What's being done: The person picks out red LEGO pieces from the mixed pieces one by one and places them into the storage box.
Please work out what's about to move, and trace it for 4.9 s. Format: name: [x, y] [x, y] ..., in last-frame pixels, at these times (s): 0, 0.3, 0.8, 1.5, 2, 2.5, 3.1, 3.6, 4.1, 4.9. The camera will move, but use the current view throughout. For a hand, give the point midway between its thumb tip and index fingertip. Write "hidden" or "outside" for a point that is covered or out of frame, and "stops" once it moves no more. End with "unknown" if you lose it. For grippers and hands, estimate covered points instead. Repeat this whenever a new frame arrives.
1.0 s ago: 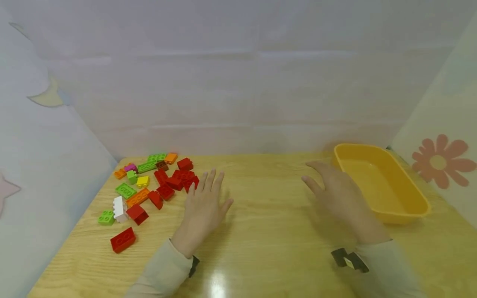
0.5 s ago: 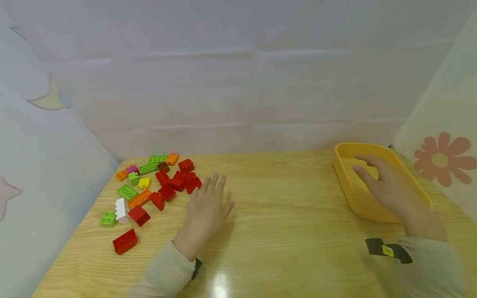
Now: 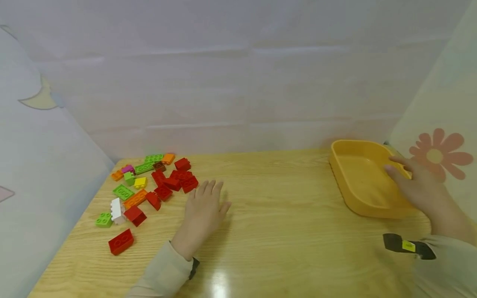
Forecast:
yellow plastic storage box: [376, 178] [376, 178] [377, 178] [353, 175] [325, 179] [299, 178] [275, 178] [268, 178] [259, 177] [254, 177]
left hand: [231, 193] [231, 197] [231, 199] [230, 203] [230, 203] [231, 203] [231, 203] [229, 206] [222, 201] [197, 185]
right hand: [397, 159] [416, 160] [422, 176] [392, 184] [362, 181] [334, 177] [309, 178] [302, 177] [293, 178] [290, 179]

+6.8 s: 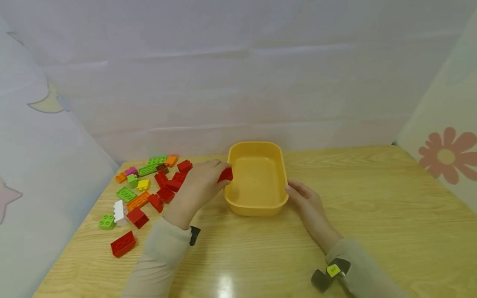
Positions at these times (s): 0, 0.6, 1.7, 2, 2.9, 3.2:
red LEGO brick: [225, 175] [239, 190] [243, 201] stops
left hand: [235, 177] [247, 192] [244, 183] [231, 174] [194, 172] [185, 176]

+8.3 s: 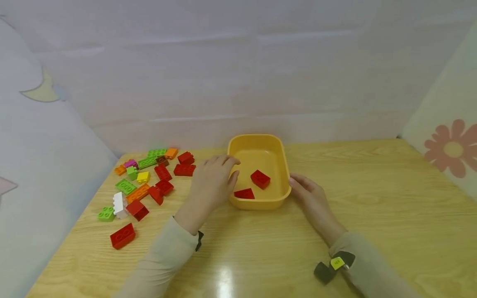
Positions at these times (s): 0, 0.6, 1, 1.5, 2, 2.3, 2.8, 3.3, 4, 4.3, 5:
red LEGO brick: [123, 236] [123, 236] [123, 236] [123, 236] [124, 232] [125, 231] [131, 231] [152, 220] [202, 195] [206, 183] [232, 163]
left hand: [243, 168] [207, 184] [170, 199] [139, 225] [139, 231] [139, 231] [145, 232] [165, 220] [211, 196] [216, 181] [242, 162]

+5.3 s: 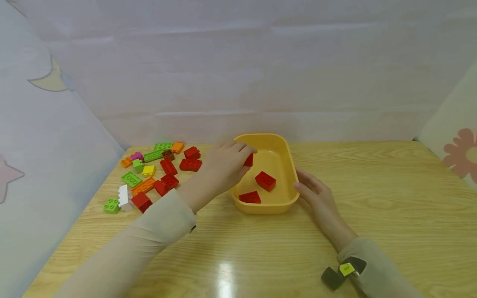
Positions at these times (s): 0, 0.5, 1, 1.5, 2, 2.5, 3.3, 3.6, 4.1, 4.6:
red LEGO brick: [247, 160] [251, 161] [249, 169] [249, 175] stops
left hand: [257, 160] [260, 163] [257, 170] [256, 173] [257, 172] [238, 166] [191, 179] [171, 183] [155, 192] [154, 198]

